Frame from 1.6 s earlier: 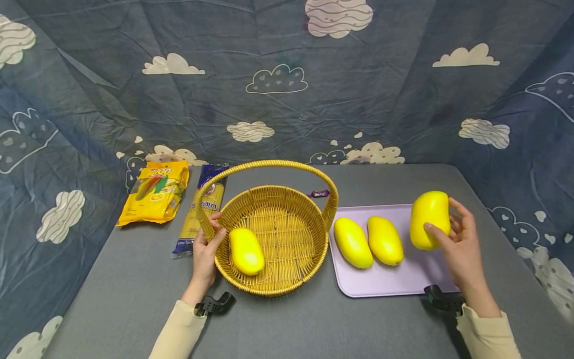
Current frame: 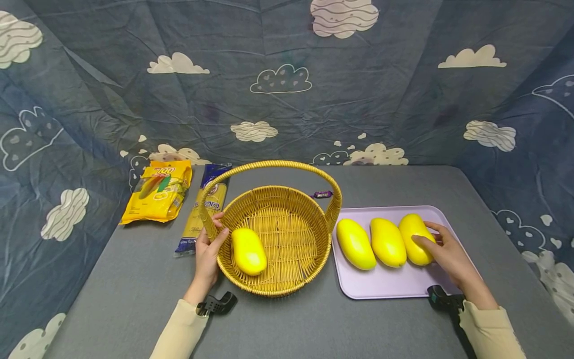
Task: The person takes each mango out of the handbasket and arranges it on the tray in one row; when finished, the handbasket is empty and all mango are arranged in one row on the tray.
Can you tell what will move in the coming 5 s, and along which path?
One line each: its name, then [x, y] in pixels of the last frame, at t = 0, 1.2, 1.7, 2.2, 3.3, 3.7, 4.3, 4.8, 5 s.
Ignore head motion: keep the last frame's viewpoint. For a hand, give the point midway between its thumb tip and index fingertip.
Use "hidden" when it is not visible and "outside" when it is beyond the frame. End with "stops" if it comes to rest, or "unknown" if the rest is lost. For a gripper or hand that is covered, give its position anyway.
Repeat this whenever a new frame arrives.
right hand: [428, 229] [431, 233] [432, 232] [426, 222] [306, 234] [274, 231] [255, 229] stops

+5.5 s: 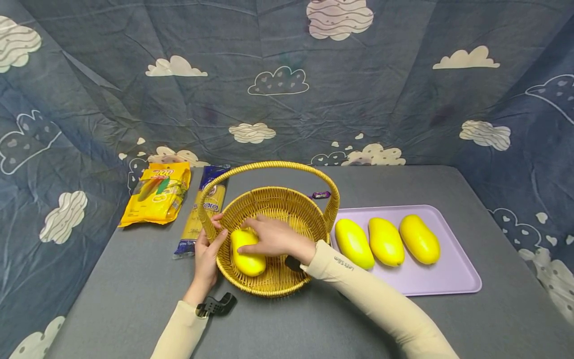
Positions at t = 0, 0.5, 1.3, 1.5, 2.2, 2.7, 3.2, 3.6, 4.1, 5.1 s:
yellow mango: [248, 252] [247, 253] [250, 257] [253, 257] [259, 243] [269, 233] [290, 237] [317, 235] [355, 230] [417, 206]
right hand: [250, 238] [248, 240] [249, 246] [251, 247] [259, 232] [272, 222] [297, 228] [326, 227] [367, 220] [433, 200]

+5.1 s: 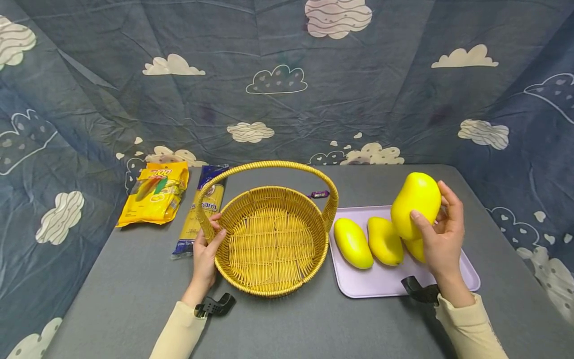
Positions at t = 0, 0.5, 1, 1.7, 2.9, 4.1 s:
yellow mango: [416, 205] [444, 205] [457, 214] [452, 228] [445, 234] hidden
right hand: [431, 200] [460, 200] [471, 207] [465, 220] [462, 226] unknown

